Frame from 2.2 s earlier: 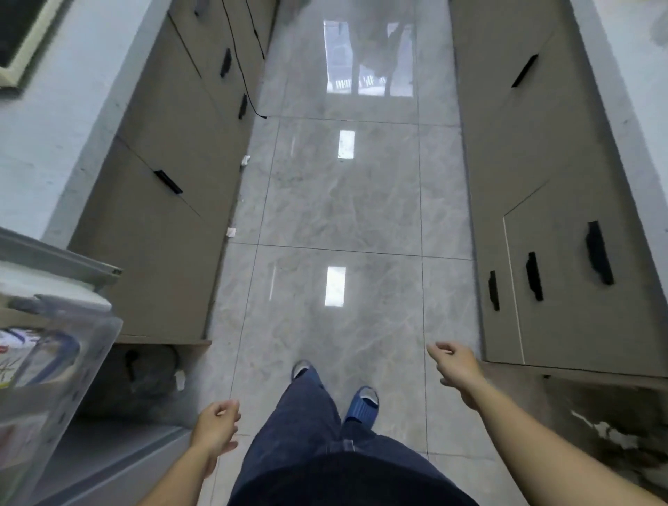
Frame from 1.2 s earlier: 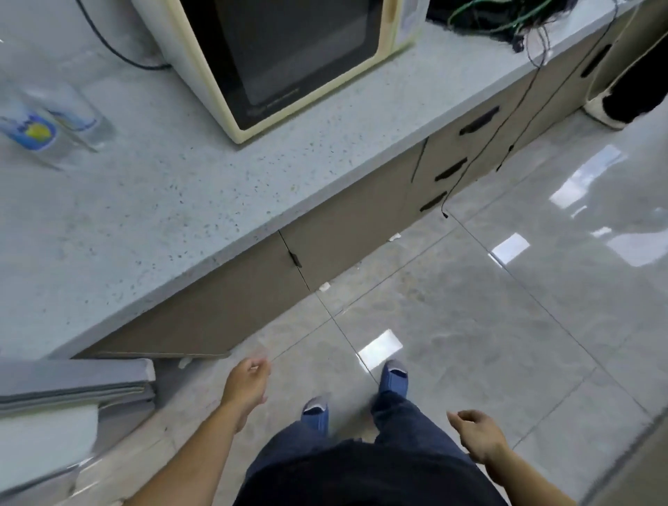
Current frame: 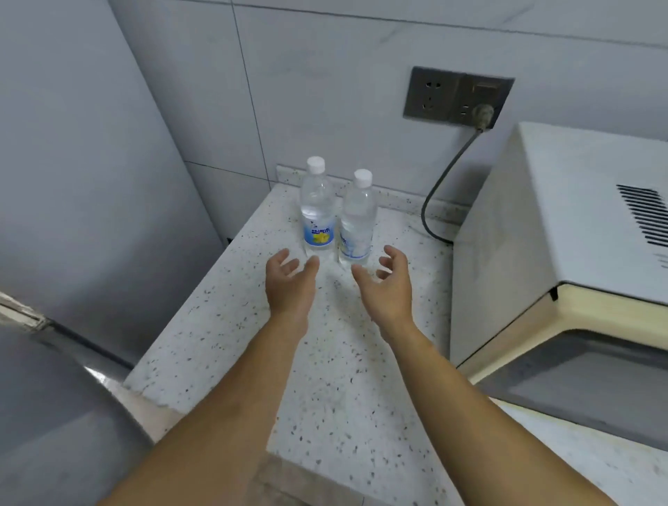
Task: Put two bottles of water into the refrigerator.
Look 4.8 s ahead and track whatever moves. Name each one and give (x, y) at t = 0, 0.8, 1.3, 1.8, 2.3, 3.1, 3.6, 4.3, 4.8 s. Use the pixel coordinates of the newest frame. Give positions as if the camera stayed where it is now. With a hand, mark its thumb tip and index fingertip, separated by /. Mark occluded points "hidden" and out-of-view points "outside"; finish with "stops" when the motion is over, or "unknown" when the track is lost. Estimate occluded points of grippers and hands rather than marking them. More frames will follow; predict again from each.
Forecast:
clear water bottle with blue lemon label: (317, 212) (316, 217) (286, 296) (278, 499) outside hidden outside outside outside
clear water bottle with blue lemon label: (357, 222) (365, 231) (381, 304) (372, 452) outside outside outside outside outside
left hand: (313, 253)/(287, 245) (331, 228)/(311, 210) (287, 285)/(284, 289) outside/(282, 476) outside unknown
right hand: (353, 262)/(385, 244) (339, 241)/(366, 221) (363, 308)/(377, 290) (382, 453)/(351, 431) outside outside outside outside outside

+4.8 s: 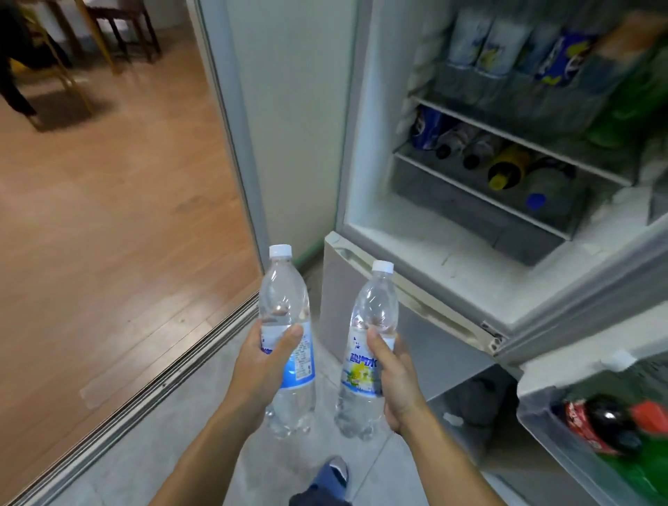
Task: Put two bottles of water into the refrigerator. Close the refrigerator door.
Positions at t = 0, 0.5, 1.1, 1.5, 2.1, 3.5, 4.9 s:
clear water bottle with blue lemon label: (286, 342) (373, 231) (488, 67) (532, 57) (527, 59) (539, 47) hidden
clear water bottle with blue lemon label: (368, 352) (432, 258) (559, 99) (593, 62) (583, 69) (580, 61) hidden
left hand: (295, 328)/(290, 321) (383, 228)/(380, 223) (507, 66)/(492, 57) (549, 51)/(535, 28) (517, 93)/(512, 67) (387, 245)/(390, 231) outside
right hand: (364, 333)/(361, 325) (430, 246)/(428, 255) (537, 100)/(566, 99) (576, 53)/(610, 48) (540, 100)/(567, 102) (444, 292)/(451, 292) outside

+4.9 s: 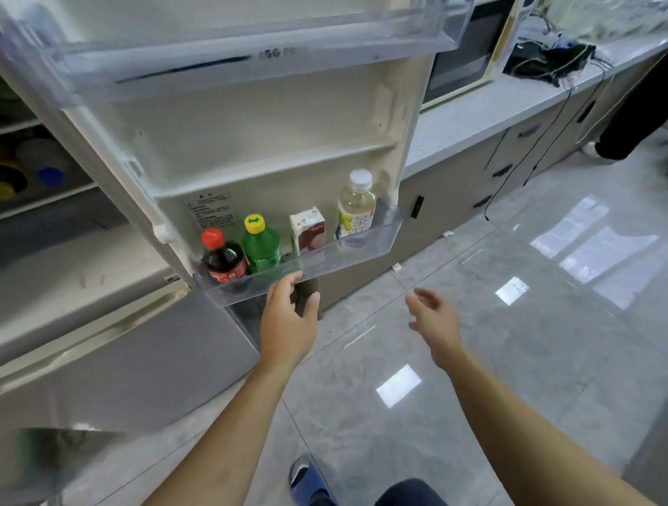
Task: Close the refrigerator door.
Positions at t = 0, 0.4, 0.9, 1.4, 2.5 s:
gray upper refrigerator door: (261, 136) (261, 136) (271, 124) (267, 206) outside
left hand: (313, 293)/(303, 272) (365, 245)/(344, 217) (440, 215)/(417, 182) (485, 333)/(469, 315) unknown
right hand: (407, 294)/(410, 293) (430, 120)/(425, 122) (444, 78)/(434, 98) (493, 254)/(440, 236) outside

